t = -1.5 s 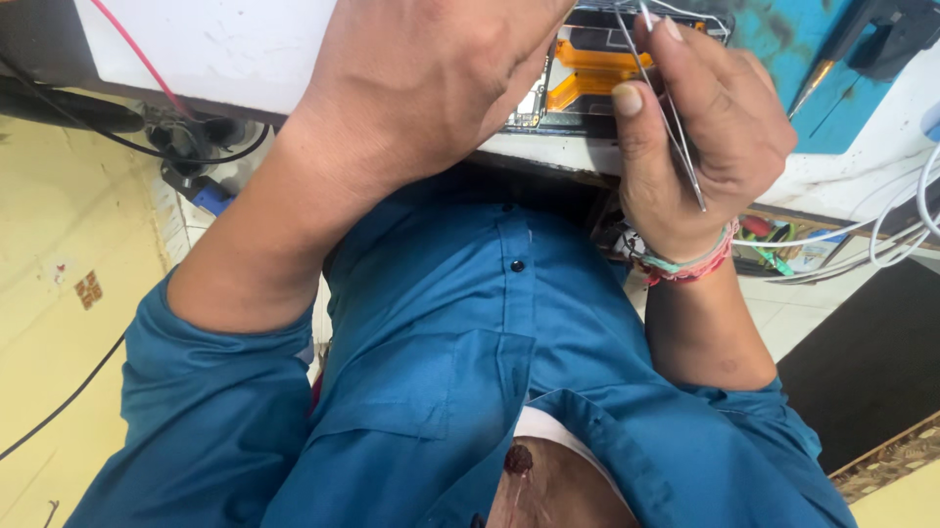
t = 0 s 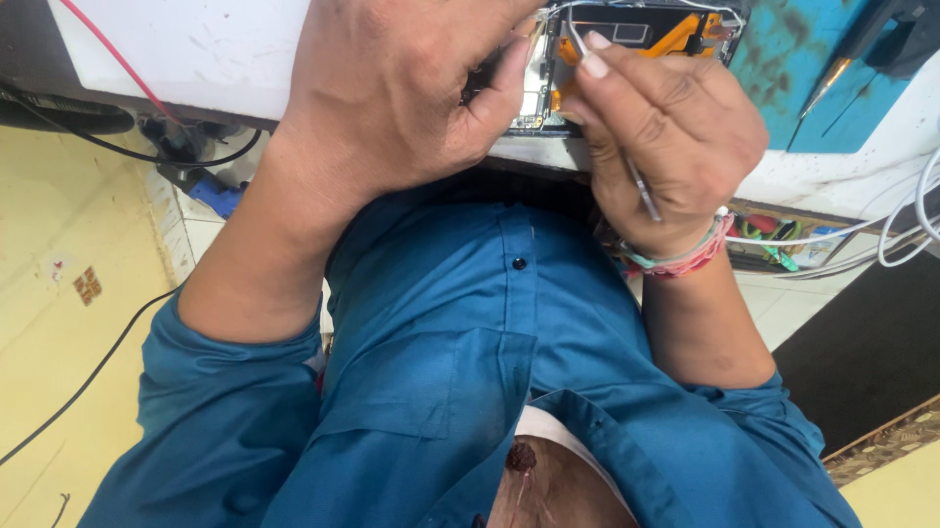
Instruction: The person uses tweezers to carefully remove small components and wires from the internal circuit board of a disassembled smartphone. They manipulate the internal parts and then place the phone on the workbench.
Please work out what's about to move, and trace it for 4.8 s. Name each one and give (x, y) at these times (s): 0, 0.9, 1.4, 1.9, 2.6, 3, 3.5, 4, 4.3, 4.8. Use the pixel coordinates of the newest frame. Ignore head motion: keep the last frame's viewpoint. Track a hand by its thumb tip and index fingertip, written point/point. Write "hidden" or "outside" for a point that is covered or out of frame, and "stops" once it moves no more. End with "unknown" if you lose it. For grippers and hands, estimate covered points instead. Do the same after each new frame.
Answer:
curved metal tweezers: (617, 132) (612, 127) (604, 127) (630, 133) (678, 67) (784, 53) (684, 13) (690, 9) hidden hidden
left hand: (494, 50)/(527, 13) (494, 53)/(526, 15) (494, 51)/(527, 12) (468, 56)/(492, 16) (441, 68)/outside (450, 73)/outside (449, 70)/outside (454, 71)/outside (454, 67)/outside (457, 67)/(486, 1)
right hand: (561, 98)/(586, 64) (562, 100)/(579, 59) (557, 96)/(585, 64) (576, 104)/(613, 67) (611, 47)/(635, 31) (761, 36)/(750, 38) (601, 22)/(603, 30) (599, 15)/(596, 27) outside/(611, 22) outside/(625, 16)

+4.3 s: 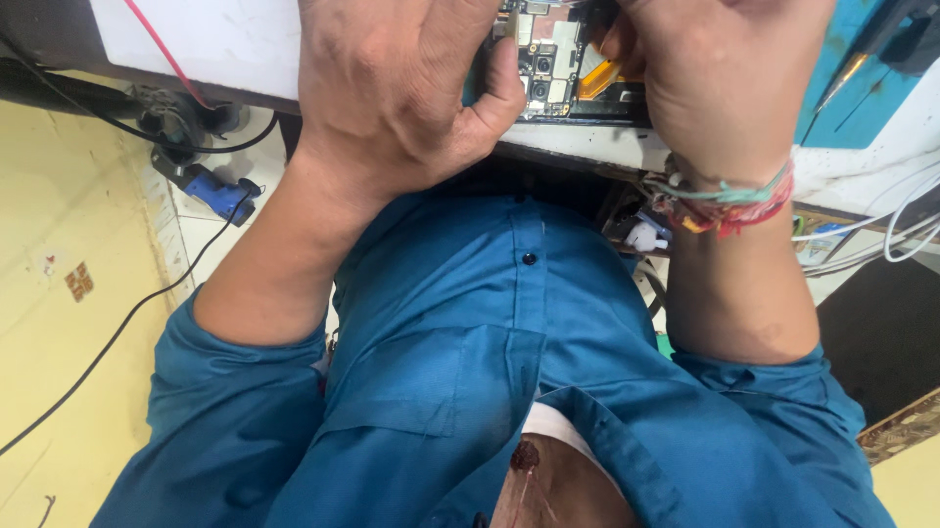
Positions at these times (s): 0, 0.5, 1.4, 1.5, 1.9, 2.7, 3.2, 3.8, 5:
curved metal tweezers: hidden hidden hidden hidden (726, 19) (748, 25) (669, 3) (694, 2) hidden
left hand: (464, 57)/outside (467, 57)/outside outside unknown
right hand: outside/(623, 12) outside/(637, 8) outside outside (658, 38)/(694, 21) (682, 34)/(695, 33) (656, 11)/outside (697, 1)/outside outside

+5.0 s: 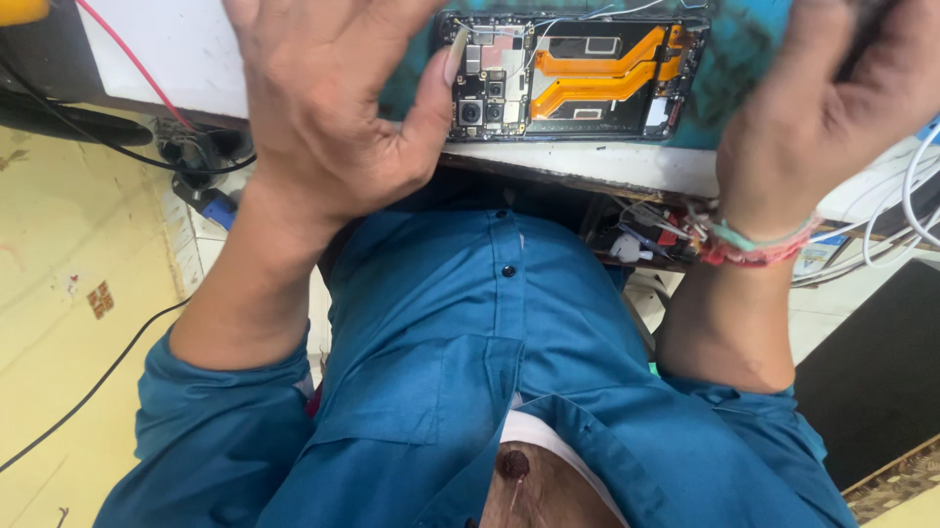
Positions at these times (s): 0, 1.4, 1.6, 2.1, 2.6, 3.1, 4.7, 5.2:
opened smartphone with orange flex cables: (573, 78) (573, 78) (573, 78) (573, 78) (573, 78) (573, 78) (553, 78) (553, 76)
thin white antenna wire: (587, 16) (556, 34) (556, 37) (552, 39) (547, 42) (542, 44) hidden (512, 44)
left hand: (420, 82)/outside (429, 81)/(458, 8) (429, 77)/(458, 11) (487, 58)/(474, 42) (422, 51)/(425, 30) (430, 61)/(430, 39) unknown
right hand: (845, 12)/(819, 13) outside/(585, 18) outside/(592, 32) outside/(617, 26) (696, 14)/(684, 11) outside/(565, 29) (622, 23)/(627, 30) (634, 23)/(644, 27)

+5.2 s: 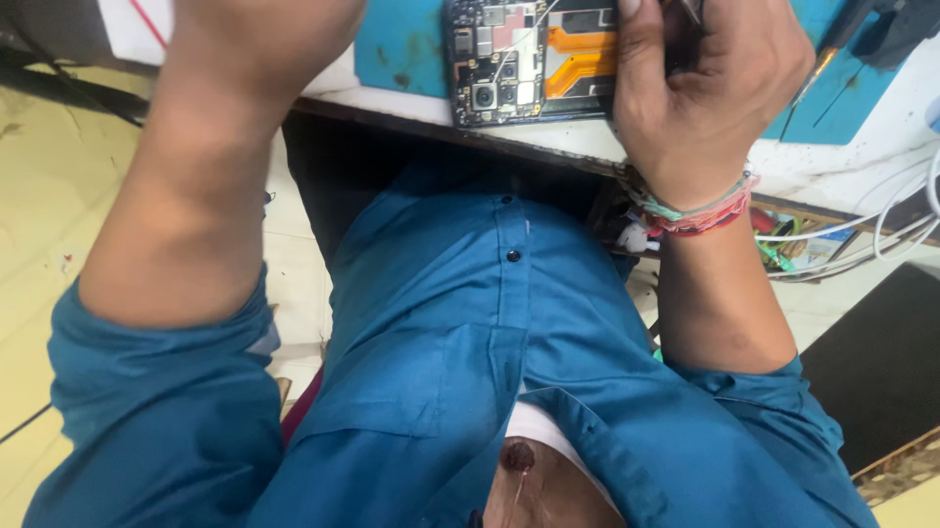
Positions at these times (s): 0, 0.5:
curved metal tweezers: (690, 12) (657, 30)
right hand: (655, 3)/(665, 7) (634, 21)/outside

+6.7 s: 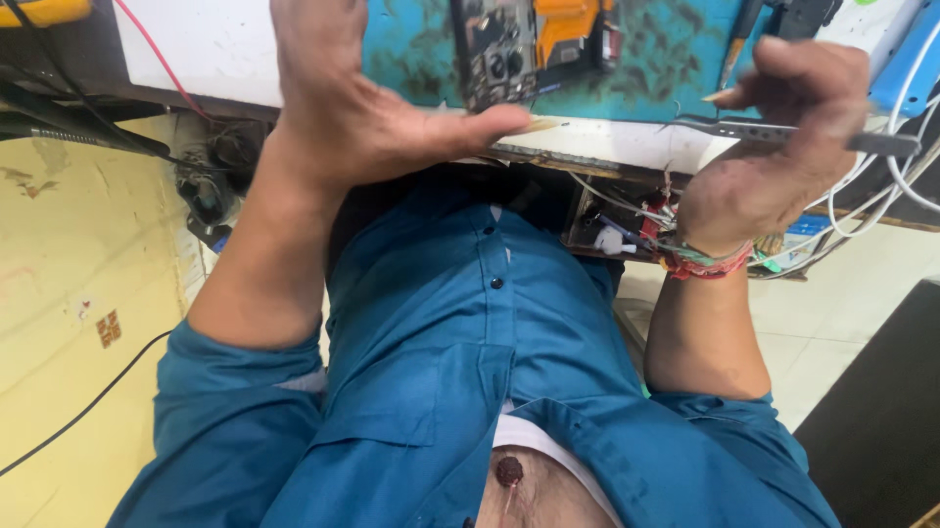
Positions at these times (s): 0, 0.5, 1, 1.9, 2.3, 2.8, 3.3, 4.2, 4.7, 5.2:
opened smartphone with orange flex cables: hidden hidden (535, 165) (549, 175) (547, 183) (547, 185) (561, 193) (571, 228) stops
curved metal tweezers: (793, 135) (728, 103) (732, 157) (715, 194) (674, 217) (672, 214) (721, 173) (752, 126) (731, 124) (755, 158)
right hand: (825, 97)/(781, 52) (687, 74)/(708, 57) (703, 154)/(713, 132) (668, 194)/(688, 174) (629, 202)/(647, 190) (625, 200)/(646, 187) (691, 175)/(715, 146) (692, 129)/(709, 99) (648, 138)/(682, 95) (672, 159)/(732, 131)

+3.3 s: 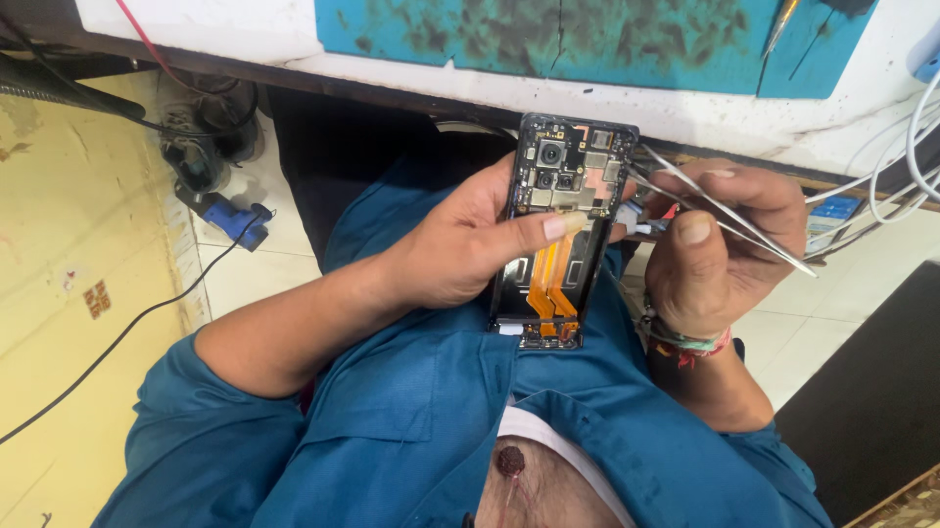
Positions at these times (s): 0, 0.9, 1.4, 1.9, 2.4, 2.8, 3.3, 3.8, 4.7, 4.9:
opened smartphone with orange flex cables: (561, 230) (571, 267) (572, 271) (569, 268) (559, 241) (551, 230) (554, 216) (557, 199) (550, 158) (551, 171)
curved metal tweezers: (726, 214) (761, 172) (741, 180) (764, 212) (728, 283) (737, 272) (720, 269) (685, 273) (646, 249) (667, 246)
left hand: (558, 218)/(599, 167) (568, 253)/(611, 204) (570, 260)/(617, 208) (572, 251)/(613, 205) (563, 219)/(601, 174) (555, 199)/(594, 170) (568, 216)/(588, 166) (575, 209)/(584, 160) (566, 182)/(559, 79) (568, 188)/(554, 72)
right hand: (695, 217)/(720, 184) (699, 172)/(718, 138) (654, 186)/(691, 143) (677, 206)/(740, 180) (665, 246)/(724, 234) (680, 236)/(735, 233) (665, 236)/(721, 235) (629, 231)/(681, 231) (603, 194)/(625, 179) (628, 204)/(669, 178)

